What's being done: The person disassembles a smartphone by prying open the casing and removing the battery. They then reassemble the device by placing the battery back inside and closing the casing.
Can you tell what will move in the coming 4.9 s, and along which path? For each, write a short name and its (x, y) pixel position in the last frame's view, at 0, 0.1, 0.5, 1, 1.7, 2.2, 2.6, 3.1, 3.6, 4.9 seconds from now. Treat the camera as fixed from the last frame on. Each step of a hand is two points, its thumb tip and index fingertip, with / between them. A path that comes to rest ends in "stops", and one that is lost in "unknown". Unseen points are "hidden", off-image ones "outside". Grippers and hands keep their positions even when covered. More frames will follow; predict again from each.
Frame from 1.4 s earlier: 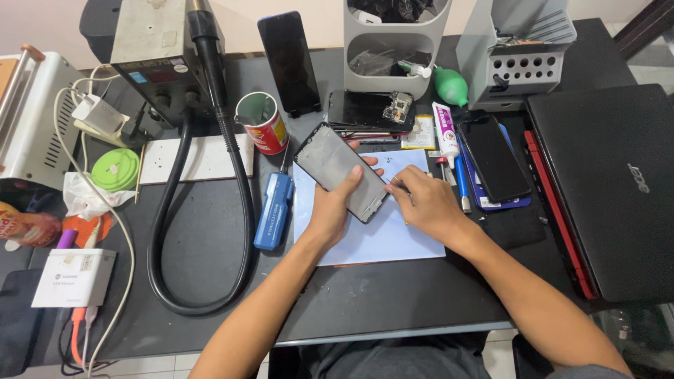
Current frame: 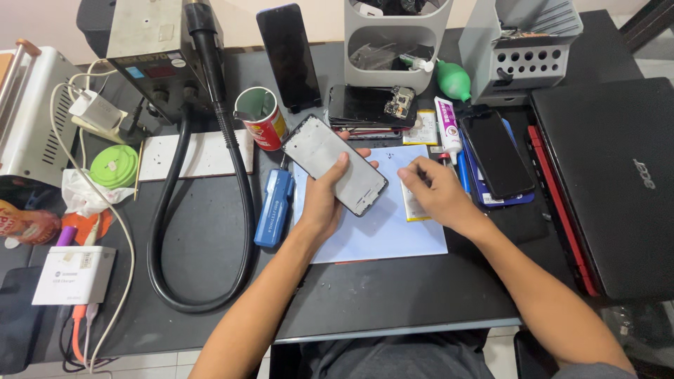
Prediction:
gray smartphone frame with black rim: (335, 165) (334, 165) (347, 175) (356, 183) (364, 182) (367, 186) (353, 180) (305, 172) (255, 172) (334, 181)
blue rotary tool with metal rod: (275, 207) (275, 207) (275, 207) (275, 207) (275, 207) (275, 207) (275, 207) (275, 207) (273, 230) (453, 166)
left hand: (345, 154)/(347, 133) (340, 154)/(348, 135) (350, 162)/(366, 169) (362, 171)/(365, 169) (365, 167)/(368, 166) (362, 167)/(370, 169) (349, 160)/(358, 160) (305, 150)/(315, 137) (255, 151)/(268, 127) (337, 163)/(343, 139)
right hand: (401, 174)/(407, 184) (398, 179)/(405, 183) (431, 156)/(431, 140) (429, 162)/(435, 151) (387, 193)/(392, 190) (396, 178)/(396, 182) (461, 131)/(457, 125) (335, 199)/(332, 195) (273, 206)/(288, 192) (433, 160)/(437, 139)

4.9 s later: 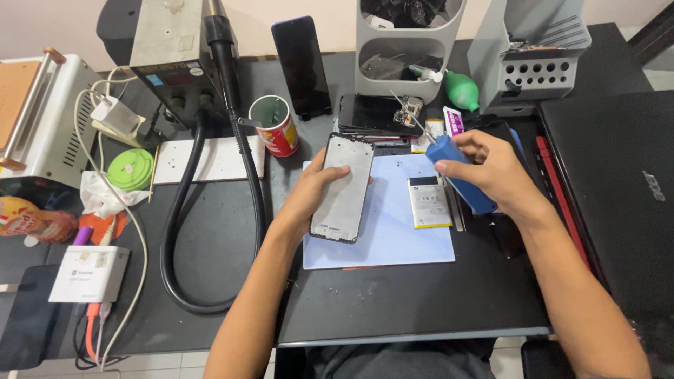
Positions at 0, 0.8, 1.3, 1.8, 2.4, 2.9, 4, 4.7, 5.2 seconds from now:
gray smartphone frame with black rim: (342, 187) (345, 189) (348, 195) (346, 191) (352, 190) (353, 190) (333, 174) (344, 175) (362, 175)
blue rotary tool with metal rod: (461, 175) (469, 171) (463, 166) (458, 175) (456, 172) (457, 177) (443, 195) (435, 214) (429, 214)
left hand: (346, 170)/(352, 146) (349, 174)/(352, 147) (343, 153)/(363, 158) (333, 147)/(368, 165) (333, 148)/(373, 165) (333, 149)/(372, 165) (295, 144)/(345, 148) (344, 158)/(359, 152) (353, 158)/(379, 144)
right hand: (441, 168)/(445, 147) (446, 181)/(453, 154) (456, 179)/(457, 151) (452, 183)/(451, 158) (452, 182)/(454, 157) (450, 187)/(449, 162) (443, 208)/(436, 178) (425, 210)/(426, 180) (408, 200)/(410, 179)

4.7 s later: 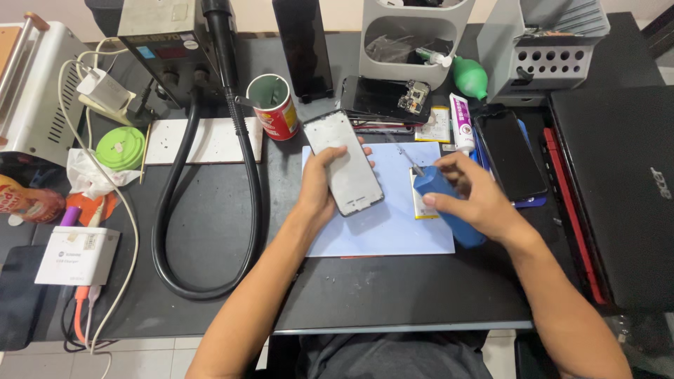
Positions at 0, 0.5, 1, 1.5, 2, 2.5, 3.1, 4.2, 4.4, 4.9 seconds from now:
gray smartphone frame with black rim: (343, 162) (363, 163) (383, 214) (374, 212) (355, 190) (352, 190) (353, 191) (354, 193) (354, 191) (352, 184)
blue rotary tool with metal rod: (449, 206) (431, 207) (458, 200) (459, 195) (477, 165) (500, 150) (499, 149) (513, 144) (515, 145) (518, 146)
left hand: (344, 144)/(359, 139) (354, 145)/(381, 131) (353, 152)/(405, 160) (375, 196)/(405, 173) (358, 171)/(385, 150) (352, 171)/(384, 153) (353, 171)/(385, 155) (360, 170)/(379, 161) (359, 169)/(379, 156) (353, 162)/(375, 146)
right hand: (425, 200)/(428, 170) (408, 190)/(411, 169) (433, 190)/(432, 160) (445, 172)/(443, 148) (454, 172)/(464, 138) (463, 165)/(467, 131) (463, 165)/(469, 140) (470, 164)/(467, 144) stops

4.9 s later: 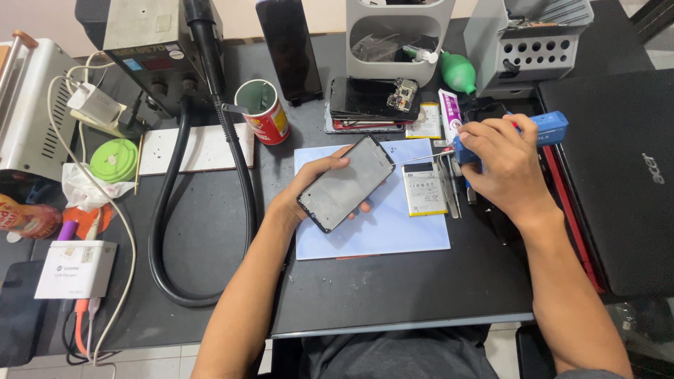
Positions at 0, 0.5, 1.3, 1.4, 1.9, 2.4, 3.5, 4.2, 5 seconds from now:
gray smartphone frame with black rim: (347, 184) (346, 177) (347, 167) (347, 167) (350, 170) (348, 164) (336, 157) (329, 154) (323, 152)
blue rotary tool with metal rod: (510, 138) (508, 141) (496, 148) (499, 146) (495, 149) (481, 154) (469, 161) (466, 164) (461, 169)
left hand: (345, 162)/(368, 145) (338, 156)/(361, 131) (339, 153)/(348, 119) (340, 153)/(348, 120) (345, 156)/(355, 123) (341, 156)/(342, 116) (325, 157)/(319, 114) (317, 152)/(305, 112) (311, 150)/(297, 111)
right hand: (467, 159)/(463, 140) (465, 158)/(466, 138) (454, 164)/(456, 141) (458, 161)/(460, 138) (455, 162)/(458, 140) (442, 173)/(444, 150) (433, 182)/(431, 160) (432, 186)/(428, 164) (429, 193)/(426, 170)

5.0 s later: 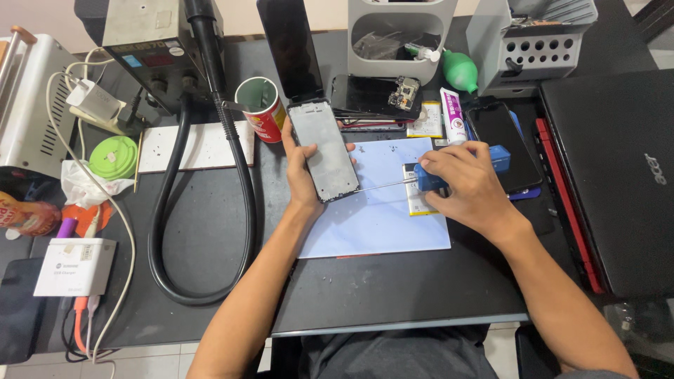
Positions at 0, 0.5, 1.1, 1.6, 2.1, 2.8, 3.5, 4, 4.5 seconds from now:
gray smartphone frame with black rim: (323, 151) (355, 170) (379, 224) (384, 147) (358, 161) (381, 184) (392, 177) (404, 169) (425, 159)
blue rotary tool with metal rod: (462, 168) (451, 175) (457, 213) (452, 204) (448, 204) (416, 207) (408, 232) (395, 225) (355, 185)
left hand: (312, 148)/(298, 109) (349, 159)/(360, 125) (379, 210)/(411, 190) (352, 152)/(355, 136) (354, 156)/(353, 140) (378, 168)/(392, 165) (369, 163)/(394, 162) (363, 160)/(381, 152) (369, 166)/(362, 149)
right hand: (430, 192)/(427, 169) (431, 187)/(445, 155) (421, 197)/(419, 177) (431, 168)/(437, 163) (445, 164)/(430, 158) (406, 179)/(402, 168) (404, 181)/(405, 175) (416, 168)/(408, 156) (439, 153)/(424, 138)

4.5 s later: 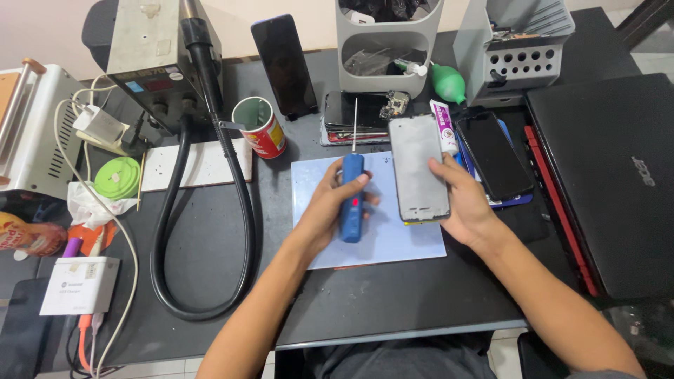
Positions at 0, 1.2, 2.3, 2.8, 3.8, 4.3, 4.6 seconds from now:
gray smartphone frame with black rim: (419, 168) (429, 160) (391, 188) (395, 192) (377, 175) (402, 194) (417, 164)
blue rotary tool with metal rod: (352, 197) (278, 231) (275, 227) stops
left hand: (365, 178)/(358, 161) (289, 201)/(269, 185) (384, 195)/(387, 184) (377, 186)/(389, 182) (376, 182)/(372, 167) (385, 189)/(391, 184) (356, 169)/(367, 166)
right hand: (432, 162)/(418, 149) (442, 156)/(434, 151) (401, 188)/(410, 149) (391, 198)/(386, 165) (422, 168)/(424, 171) (412, 167)/(413, 155) (452, 142)/(451, 138)

